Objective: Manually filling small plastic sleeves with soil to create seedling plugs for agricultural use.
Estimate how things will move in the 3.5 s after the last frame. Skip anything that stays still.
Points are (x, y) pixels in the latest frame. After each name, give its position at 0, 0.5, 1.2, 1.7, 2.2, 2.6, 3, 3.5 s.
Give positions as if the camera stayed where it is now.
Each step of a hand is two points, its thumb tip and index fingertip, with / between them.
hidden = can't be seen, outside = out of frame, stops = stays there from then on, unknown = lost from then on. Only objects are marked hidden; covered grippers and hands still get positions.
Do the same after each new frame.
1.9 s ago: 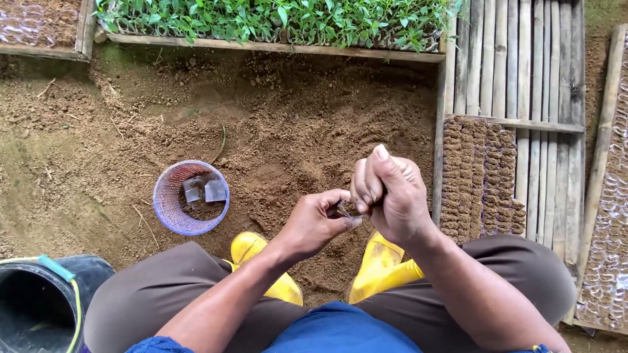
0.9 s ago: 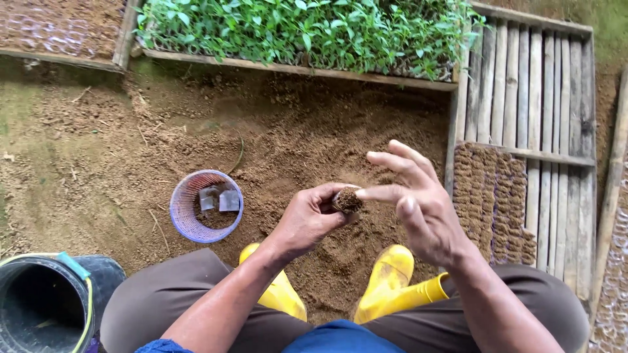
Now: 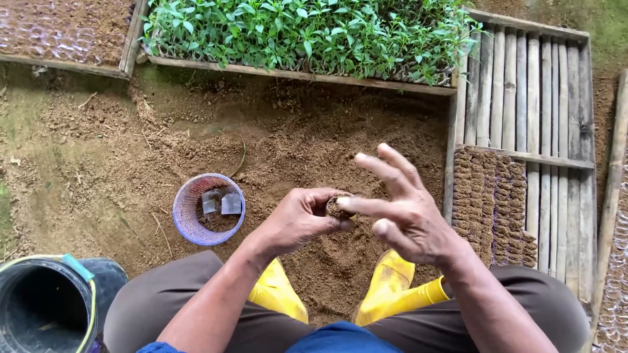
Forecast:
small clear plastic sleeve: (339, 208) (335, 212) (334, 213) (332, 216) (335, 213) (329, 220) (324, 217) (317, 218)
left hand: (351, 228)/(358, 208) (348, 233)/(355, 219) (349, 231)/(352, 221) (346, 235)/(354, 221) (330, 234)/(348, 178) (329, 234)/(333, 174) (319, 227)/(323, 210) (312, 222)/(309, 214)
right hand: (375, 228)/(343, 205) (363, 239)/(333, 211) (366, 236)/(337, 204) (358, 244)/(331, 210) (346, 239)/(344, 194) (349, 219)/(346, 210) (355, 216)/(353, 210) (353, 215)/(355, 218)

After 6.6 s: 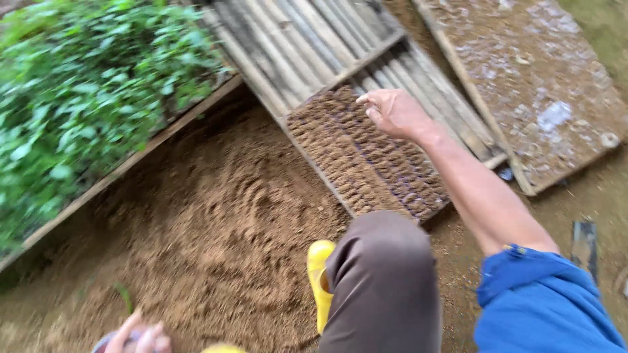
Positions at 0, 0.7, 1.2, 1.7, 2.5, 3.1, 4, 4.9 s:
left hand: (156, 341)/(156, 320) outside (136, 338)/(131, 334) (135, 337)/(129, 340) (125, 345)/(128, 337) (130, 342)/(135, 345) (126, 335)/(133, 331) (134, 332)/(141, 329)
right hand: (370, 112)/(359, 104) (222, 296)/(193, 267) (230, 276)/(213, 247) (225, 279)/(208, 251) (224, 282)/(206, 255) (234, 284)/(211, 258) (227, 281)/(203, 259) (225, 282)/(199, 260)

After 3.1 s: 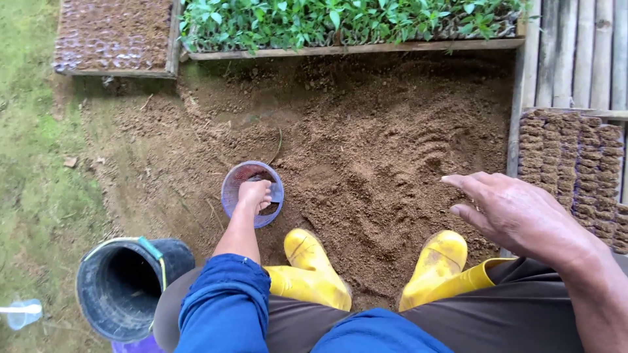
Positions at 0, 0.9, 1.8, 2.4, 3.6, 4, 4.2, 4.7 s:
small clear plastic sleeve: hidden hidden hidden (324, 137) (375, 197) (377, 208) stops
left hand: (270, 183)/(271, 188) (271, 176)/(275, 177) (272, 178)/(279, 180) (315, 146)/(320, 144) (376, 189)/(376, 188) (374, 191)/(377, 203) (371, 187)/(373, 205) (368, 188)/(372, 211)
right hand: (456, 214)/(445, 179) (446, 207)/(434, 174) (442, 206)/(430, 172) (431, 172)/(436, 180) (370, 189)/(373, 191) (379, 187)/(380, 205) (377, 187)/(380, 208) (375, 187)/(378, 212)

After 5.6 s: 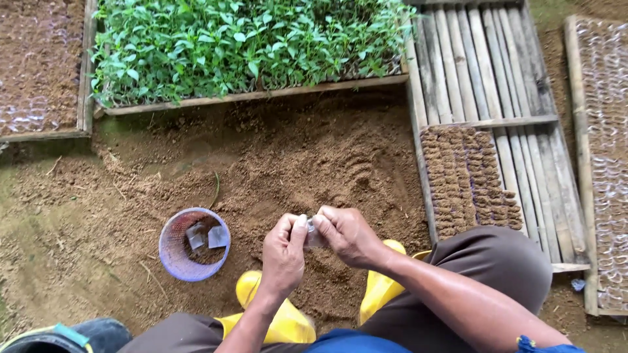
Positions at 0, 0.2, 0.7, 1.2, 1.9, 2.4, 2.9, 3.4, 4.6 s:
small clear plastic sleeve: (313, 233) (314, 232) (319, 214) (319, 219) (317, 209) stops
left hand: (303, 220)/(307, 235) (306, 219)/(313, 232) (309, 222)/(316, 216) (313, 219)/(314, 214) (303, 216)/(304, 219) (302, 216)/(316, 212) (301, 219)/(318, 202) (299, 219)/(317, 203) (294, 220)/(313, 207)
right hand: (310, 220)/(323, 239) (312, 220)/(319, 234) (318, 204)/(322, 222) (315, 211)/(319, 229) (330, 204)/(322, 214) (321, 205)/(319, 208) (326, 202)/(323, 204) (329, 202)/(325, 202) (330, 207)/(327, 210)

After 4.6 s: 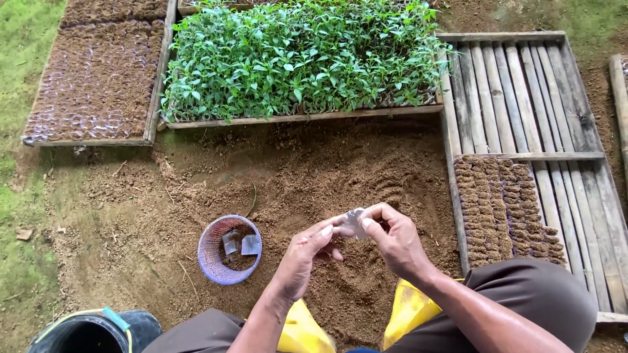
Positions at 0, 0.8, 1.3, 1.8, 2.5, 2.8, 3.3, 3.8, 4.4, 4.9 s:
small clear plastic sleeve: (354, 223) (351, 223) (338, 218) (290, 205) (298, 201) (302, 205) (315, 226) (325, 238) (324, 247) (324, 246)
left hand: (330, 230)/(348, 220) (330, 233)/(345, 221) (345, 252)/(343, 228) (298, 233)/(292, 214) (303, 230)/(300, 208) (307, 233)/(305, 209) (319, 249)/(320, 231) (329, 263)/(324, 247) (332, 265)/(329, 252) (334, 265)/(329, 253)
right hand: (364, 222)/(360, 224) (361, 222)/(358, 224) (374, 212)/(367, 207) (391, 196)/(397, 191) (336, 218)/(350, 205) (336, 235)/(330, 227) (341, 205)/(335, 218) (335, 187)/(330, 212) (326, 197)/(326, 227) (320, 205)/(320, 236)

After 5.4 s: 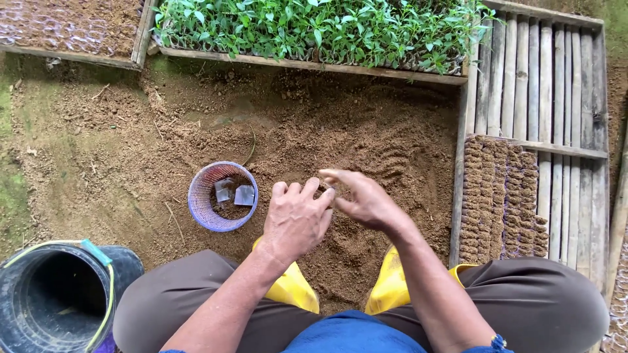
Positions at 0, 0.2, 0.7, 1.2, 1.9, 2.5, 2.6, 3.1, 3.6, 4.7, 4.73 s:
small clear plastic sleeve: (325, 188) (325, 191) (331, 183) (326, 188) (315, 183) (307, 173) (307, 171) (310, 177) (323, 192) (336, 202) (337, 200)
left hand: (330, 209)/(328, 194) (325, 210)/(330, 194) (320, 208)/(317, 174) (335, 201)/(334, 174) (330, 197)/(329, 173) (322, 181)/(319, 159) (322, 180)/(318, 158) (324, 187)/(321, 165) (331, 206)/(333, 182) (349, 220)/(350, 197) (349, 218)/(350, 195)
right hand: (338, 202)/(322, 171) (329, 199)/(316, 184) (336, 190)/(328, 179) (329, 197)/(318, 182) (352, 165)/(340, 145) (321, 212)/(323, 191) (320, 221)/(320, 197) (330, 205)/(333, 215) (371, 123)/(368, 154) (364, 139)/(356, 179) (364, 139)/(354, 177)

